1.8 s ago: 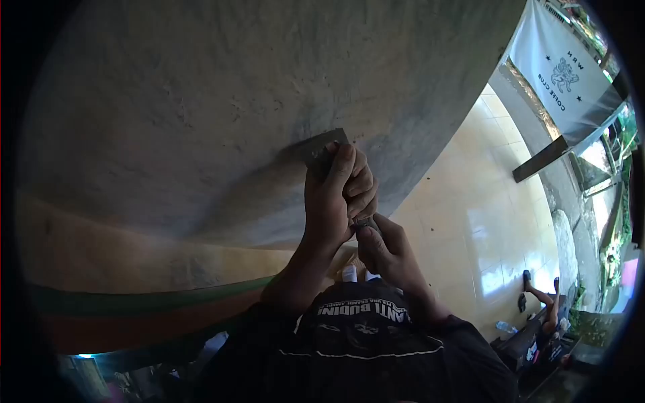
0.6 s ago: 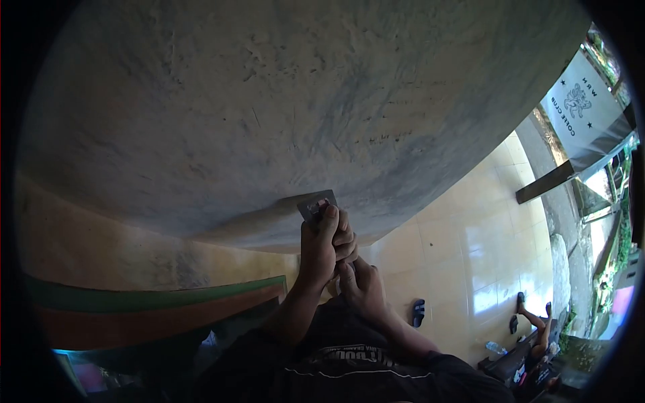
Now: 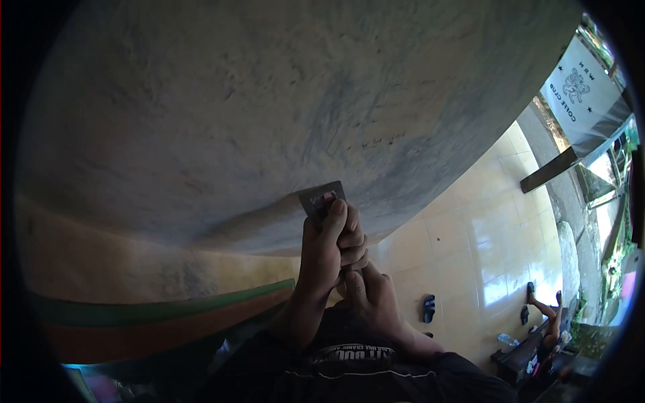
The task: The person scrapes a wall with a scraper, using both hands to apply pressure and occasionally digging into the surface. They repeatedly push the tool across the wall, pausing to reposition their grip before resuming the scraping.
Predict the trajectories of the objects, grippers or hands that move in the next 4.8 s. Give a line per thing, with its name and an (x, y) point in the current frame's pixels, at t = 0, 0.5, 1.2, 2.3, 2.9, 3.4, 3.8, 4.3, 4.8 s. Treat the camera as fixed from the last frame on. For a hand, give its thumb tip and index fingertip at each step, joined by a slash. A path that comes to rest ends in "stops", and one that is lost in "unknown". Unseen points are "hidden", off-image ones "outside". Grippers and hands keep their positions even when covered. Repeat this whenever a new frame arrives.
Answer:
metal scraper with dark handle: (324, 205) (325, 187) (313, 195) (319, 183) (350, 204) (358, 196) (355, 199) (310, 207) (283, 192)
left hand: (338, 196)/(349, 225) (339, 179)/(354, 215) (322, 185)/(343, 219) (331, 172)/(347, 211) (365, 199)/(369, 224) (379, 184)/(387, 215) (375, 186)/(381, 216) (320, 194)/(331, 224) (292, 182)/(307, 216)
right hand: (349, 271)/(348, 263) (352, 270)/(348, 261) (353, 279)/(345, 266) (356, 272)/(346, 273) (373, 260)/(363, 270) (382, 264)/(372, 261) (376, 262)/(371, 259) (340, 265)/(342, 258) (315, 262)/(321, 253)

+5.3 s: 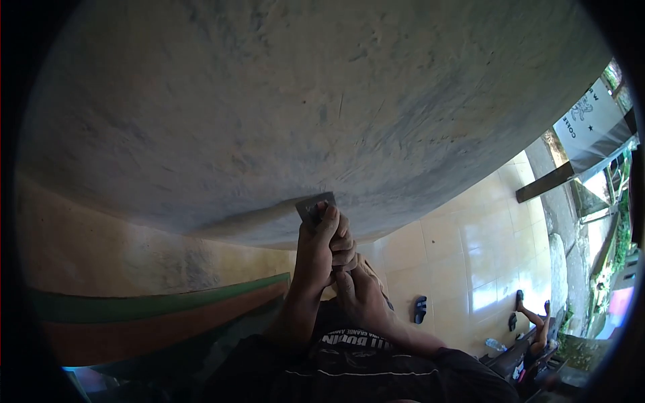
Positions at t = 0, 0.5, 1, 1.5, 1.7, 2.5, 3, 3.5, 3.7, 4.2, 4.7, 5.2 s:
metal scraper with dark handle: (316, 212) (316, 211) (320, 201) (320, 207) (323, 188) (317, 208) (320, 203) (324, 188) (324, 202) (329, 191) (328, 190) (357, 205)
left hand: (331, 205)/(338, 232) (328, 202)/(337, 231) (336, 197)/(342, 229) (334, 202)/(344, 234) (335, 187)/(351, 223) (334, 203)/(345, 231) (339, 201)/(348, 232) unknown
right hand: (339, 273)/(339, 264) (339, 274)/(339, 261) (341, 272)/(340, 263) (346, 286)/(338, 277) (352, 277)/(345, 267) (351, 282)/(348, 270) (352, 284)/(349, 275) (351, 280)/(350, 267) (348, 283)/(346, 271) (354, 281)/(352, 271) (352, 276)/(351, 266) (363, 287)/(385, 265)

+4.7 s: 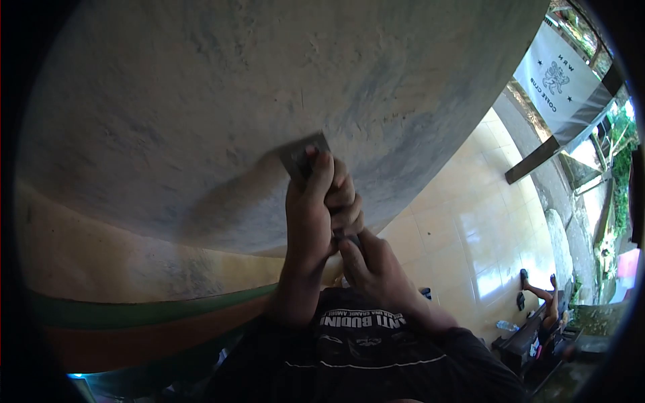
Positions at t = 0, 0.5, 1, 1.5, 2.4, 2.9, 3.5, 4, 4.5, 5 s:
metal scraper with dark handle: (307, 160) (337, 174) (381, 173) (385, 172) (391, 159) (392, 156) (400, 141) (398, 150) (401, 139) (394, 151)
left hand: (321, 151)/(336, 182) (349, 174)/(358, 196) (399, 170)/(406, 190) (405, 166)/(411, 188) (408, 152)/(417, 175) (411, 149)/(418, 172) (423, 133)/(426, 162) (419, 143)/(420, 171) (422, 132)/(427, 161) (417, 141)/(420, 169)
right hand: (341, 244)/(341, 238) (356, 260)/(374, 234) (392, 244)/(397, 221) (399, 240)/(408, 218) (411, 235)/(413, 214) (410, 228)/(412, 207) (413, 225)/(417, 200) (408, 229)/(414, 204) (413, 226)/(417, 200) (408, 231)/(411, 206)

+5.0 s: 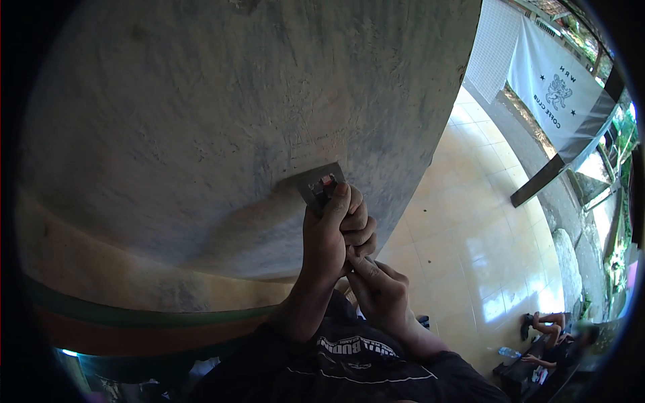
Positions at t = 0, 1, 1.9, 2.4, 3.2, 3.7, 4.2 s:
metal scraper with dark handle: (324, 189) (325, 174) (325, 182) (333, 160) (334, 165) (337, 147) (369, 200)
left hand: (340, 178)/(349, 210) (343, 163)/(350, 199) (344, 169)/(349, 204) (356, 151)/(362, 190) (357, 160)/(362, 197) (365, 140)/(370, 179) (392, 202)/(389, 224)
right hand: (350, 276)/(349, 249) (351, 267)/(349, 243) (349, 267)/(349, 241) (357, 261)/(360, 232) (359, 267)/(362, 236) (367, 258)/(368, 226) (379, 278)/(385, 252)

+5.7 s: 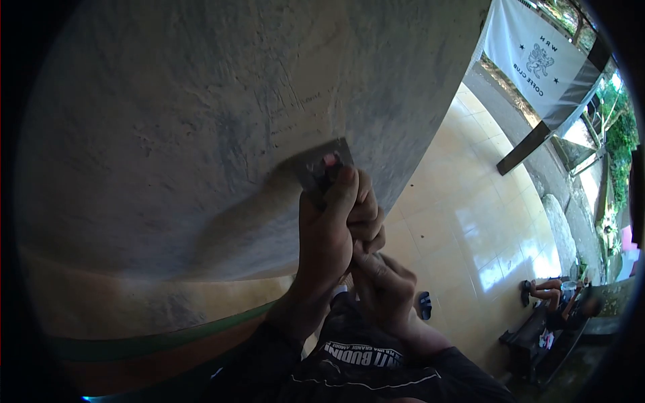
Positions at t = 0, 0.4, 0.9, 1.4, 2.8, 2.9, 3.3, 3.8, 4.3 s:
metal scraper with dark handle: (326, 170) (328, 170) (324, 166) (325, 176) (326, 167) (323, 172) (325, 156) (319, 167) (322, 163)
left hand: (347, 161)/(354, 202) (349, 165)/(359, 204) (346, 159)/(354, 200) (345, 163)/(355, 201) (347, 165)/(354, 202) (344, 165)/(352, 201) (350, 145)/(357, 189) (346, 154)/(350, 192) (349, 152)/(352, 195)

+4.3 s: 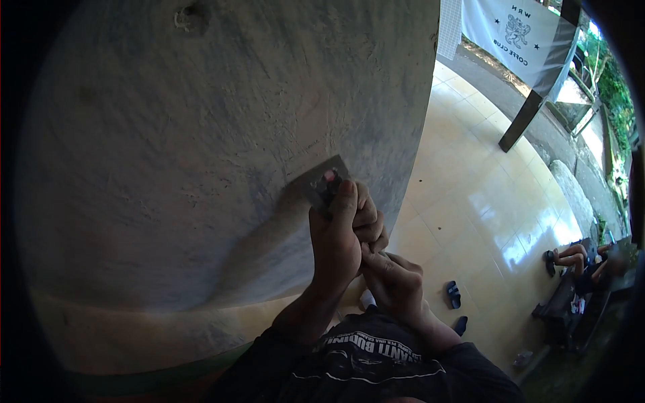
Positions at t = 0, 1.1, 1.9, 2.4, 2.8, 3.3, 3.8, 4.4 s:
metal scraper with dark handle: (329, 185) (326, 173) (328, 171) (324, 141) (332, 109) (343, 211) (322, 206) (319, 197)
left hand: (348, 175)/(358, 209) (347, 165)/(357, 200) (353, 157)/(360, 195) (356, 133)/(366, 175) (367, 100)/(381, 146) (356, 206)/(368, 227) (338, 198)/(351, 221) (334, 187)/(349, 215)
right hand: (364, 269)/(360, 246) (367, 264)/(361, 239) (366, 263)/(361, 236) (373, 250)/(364, 227) (383, 239)/(378, 204) (379, 276)/(379, 250) (369, 273)/(363, 260) (361, 270)/(363, 251)

